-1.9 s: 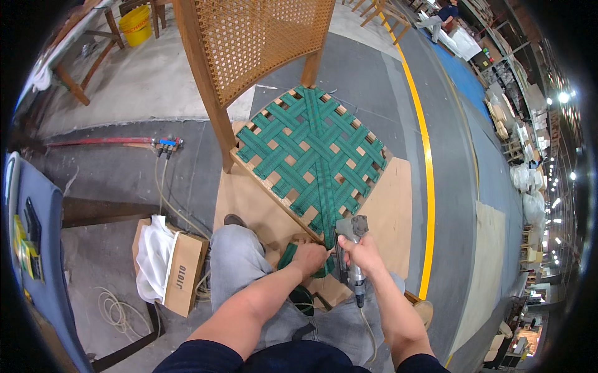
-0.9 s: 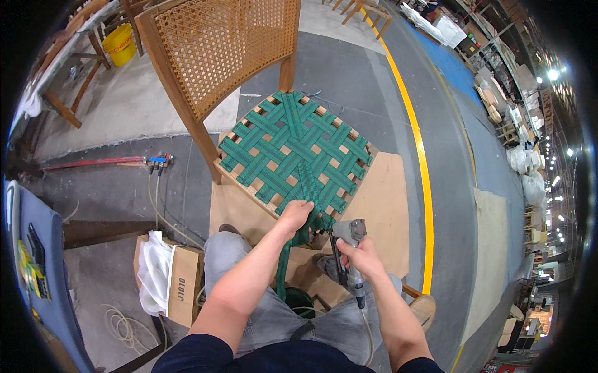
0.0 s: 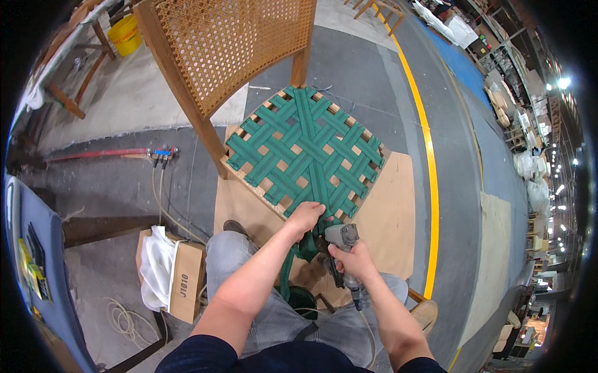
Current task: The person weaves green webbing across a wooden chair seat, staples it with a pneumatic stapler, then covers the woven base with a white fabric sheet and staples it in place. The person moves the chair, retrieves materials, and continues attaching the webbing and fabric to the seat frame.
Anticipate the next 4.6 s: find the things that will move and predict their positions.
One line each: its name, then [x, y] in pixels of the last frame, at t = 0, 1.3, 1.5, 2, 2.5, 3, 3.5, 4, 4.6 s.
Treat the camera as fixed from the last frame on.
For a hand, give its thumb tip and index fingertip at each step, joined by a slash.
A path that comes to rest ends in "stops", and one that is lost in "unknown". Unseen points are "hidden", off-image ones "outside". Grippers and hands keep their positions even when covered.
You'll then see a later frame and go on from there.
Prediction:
pneumatic stapler: [343, 250] [434, 319] [428, 323] stops
red-handled scissors: hidden hidden [412, 343] [420, 356] [370, 240] [358, 246] [432, 341] [435, 339] hidden
green webbing strap: [306, 242] [303, 268] [305, 265] [307, 247] [312, 238] [333, 238] [304, 278] [321, 276] [292, 262]
left hand: [324, 205]/[330, 212] [315, 233]/[305, 224] [322, 233]/[312, 225] [321, 217]/[323, 224] [329, 213]/[331, 220] [342, 228]/[346, 233] [320, 252]/[319, 245] [305, 262]/[303, 257] [285, 248]/[291, 245]
right hand: [329, 246]/[331, 247] [422, 310]/[419, 316] [415, 331]/[419, 331] [424, 341]/[425, 338] [364, 246]/[365, 231] [347, 251]/[348, 239] [428, 336]/[428, 337] [428, 336]/[428, 339] [375, 162]/[376, 162]

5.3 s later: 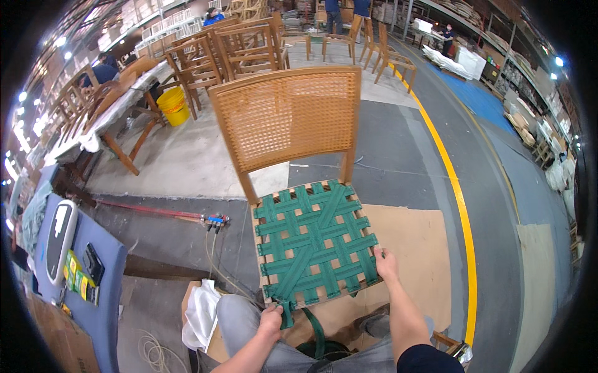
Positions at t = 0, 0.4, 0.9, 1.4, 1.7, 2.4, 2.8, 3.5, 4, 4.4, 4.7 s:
wooden cane-back chair: [306, 219] [300, 222] [315, 220] [322, 225] [327, 237] [336, 241] stops
green webbing strap: [288, 315] [286, 316] [275, 294] [274, 309] [288, 321] [322, 322] [341, 304] [329, 289] [322, 270] [330, 266] [331, 258]
left hand: [281, 304]/[285, 303] [280, 309]/[284, 313] [273, 279]/[279, 276] [262, 276]/[261, 278] [257, 279]/[256, 280] [316, 294]/[321, 293] [328, 267]/[325, 269] [325, 276]/[321, 272] [320, 261]/[316, 269] [328, 254]/[323, 259] [322, 203]/[318, 206]
right hand: [375, 247]/[380, 250] [369, 251]/[375, 254] [377, 257]/[381, 262] [371, 275]/[376, 280] [365, 297]/[371, 301] [326, 341]/[325, 340] [352, 337]/[351, 337] [328, 278]/[316, 282] [342, 264]/[324, 269] [337, 262]/[325, 268] [357, 314]/[377, 298]

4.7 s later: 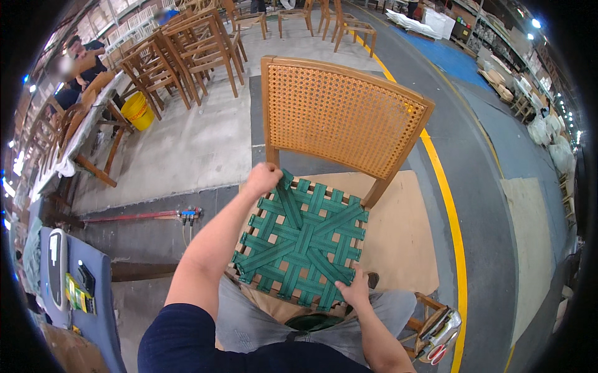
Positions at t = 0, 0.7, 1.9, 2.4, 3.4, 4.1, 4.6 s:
pneumatic stapler: [439, 328] [439, 328] [439, 328] hidden hidden [444, 321] [435, 286]
green webbing strap: [301, 228] [284, 247] [297, 239] [281, 210] [292, 204] [294, 245] [286, 219]
left hand: [281, 175]/[278, 179] [273, 228]/[277, 233] [286, 231]/[289, 228] [262, 196]/[260, 188] [280, 195]/[278, 186] [270, 197]/[269, 189] [273, 202]/[269, 193]
right hand: [339, 281]/[358, 263] [290, 242]/[287, 231] [285, 216]/[285, 214] [275, 190]/[275, 191] [291, 177]/[294, 174] [436, 328]/[442, 330] [431, 289]/[442, 278]

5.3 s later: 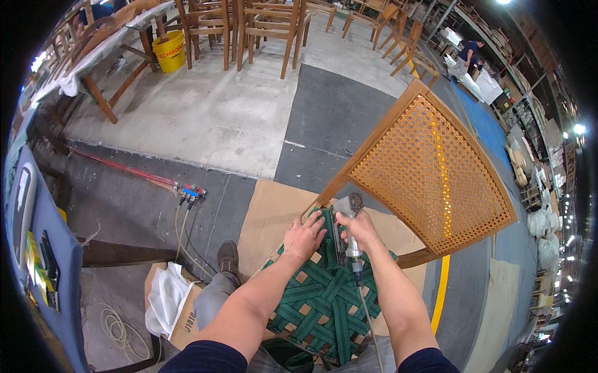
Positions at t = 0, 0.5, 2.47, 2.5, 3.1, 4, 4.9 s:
wooden cane-back chair: [336, 270] [336, 270] [336, 270] [336, 270] [349, 241] [346, 229] [345, 223]
pneumatic stapler: [348, 226] [343, 226] outside outside outside outside outside
green webbing strap: [331, 250] [327, 252] [348, 325] [348, 325] [348, 325] [337, 353] [337, 336]
left hand: [324, 232]/[323, 218] [321, 232]/[322, 223] [319, 333]/[315, 342] [319, 349]/[314, 358] [328, 327]/[325, 323] [321, 319]/[322, 324] [306, 286]/[296, 289]
right hand: [336, 215]/[338, 214] [330, 215]/[333, 217] outside outside outside [322, 345]/[316, 349] [326, 313]/[320, 321]

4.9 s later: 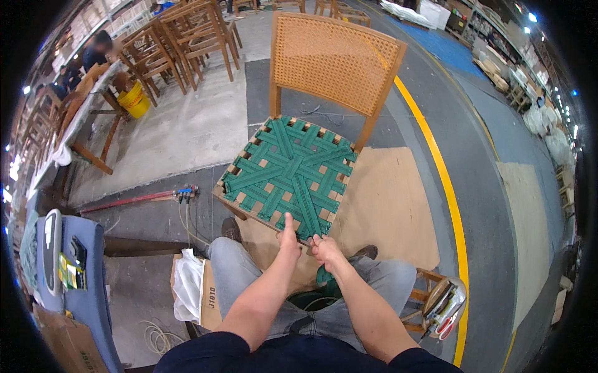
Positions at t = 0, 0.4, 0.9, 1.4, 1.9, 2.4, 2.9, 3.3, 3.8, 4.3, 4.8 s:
pneumatic stapler: [444, 303] [444, 303] [444, 303] [444, 303] [444, 303] [449, 304] [432, 267] [335, 238] [329, 241] [339, 239] [339, 238]
green webbing strap: [318, 241] [328, 247] [322, 248] [320, 245] [329, 249] [322, 253] [321, 252] [322, 244] [320, 243] [320, 243] [303, 236]
left hand: [287, 212]/[288, 227] [289, 212]/[295, 227] [286, 212]/[288, 225] [291, 218]/[290, 225] [330, 253]/[314, 265] [324, 252]/[310, 261] [329, 255]/[317, 265] [332, 256]/[324, 264] [335, 256]/[323, 264] [336, 257]/[327, 263] [314, 206]/[322, 216]
right hand: [313, 232]/[311, 242] [330, 263]/[328, 275] [326, 264]/[326, 275] [321, 255]/[323, 262] [323, 267]/[323, 264] [446, 306]/[456, 304] [429, 259]/[434, 258] [332, 238]/[337, 239] [326, 241]/[334, 245] [336, 237]/[341, 240] [333, 238]/[337, 241]

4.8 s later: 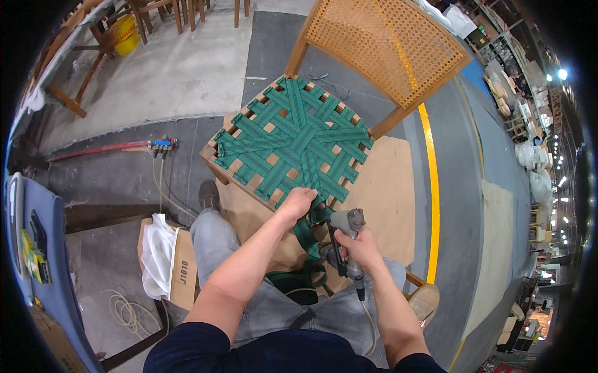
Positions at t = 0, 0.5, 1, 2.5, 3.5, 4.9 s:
pneumatic stapler: [347, 237] [338, 235] [356, 241] [425, 314] stops
red-handled scissors: hidden hidden hidden [411, 335] [342, 231] hidden
green webbing strap: [306, 228] [307, 230] [306, 230] [300, 244] [312, 232] hidden
left hand: [316, 189]/[322, 201] [315, 189]/[321, 199] [313, 189]/[318, 197] [306, 215]/[310, 218] [310, 218]/[321, 222] [319, 275]/[324, 273]
right hand: [335, 232]/[337, 235] [327, 232]/[330, 235] [346, 234]/[346, 238] [407, 333]/[412, 327] [343, 240]/[338, 226] [388, 244]/[408, 229]

